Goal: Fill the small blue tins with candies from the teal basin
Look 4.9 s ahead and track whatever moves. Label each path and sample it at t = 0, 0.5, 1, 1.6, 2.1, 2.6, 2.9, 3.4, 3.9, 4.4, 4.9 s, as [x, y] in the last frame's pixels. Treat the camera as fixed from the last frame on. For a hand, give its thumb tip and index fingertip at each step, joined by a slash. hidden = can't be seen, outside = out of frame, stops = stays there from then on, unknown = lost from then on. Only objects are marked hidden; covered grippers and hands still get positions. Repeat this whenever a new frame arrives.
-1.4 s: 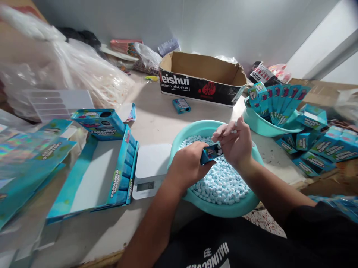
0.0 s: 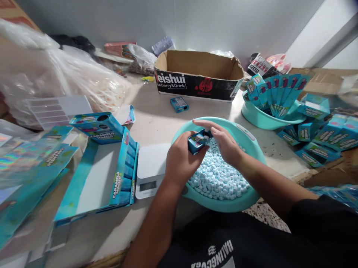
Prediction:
small blue candy tin: [199, 141] [196, 141] [191, 137] [189, 136] [190, 136] [189, 135] [190, 135] [193, 136] [190, 136] [205, 148] [208, 149]
handful of pale blue candies: hidden hidden hidden hidden hidden hidden hidden hidden [211, 139] [231, 127] [225, 131]
left hand: [206, 146]/[197, 134] [203, 146]/[198, 136] [201, 143]/[191, 133] [199, 140]/[190, 132] [200, 141]/[190, 132] [199, 141]/[190, 132] [199, 141]/[191, 132] [201, 143]/[192, 131] [200, 142]/[191, 130] [205, 154]/[208, 141] [209, 157]/[209, 144]
right hand: [209, 130]/[195, 124] [205, 131]/[201, 133] [212, 120]/[203, 119] [200, 159]/[198, 157] [204, 165]/[201, 145] [199, 147]/[196, 150] [195, 151]/[192, 158] unknown

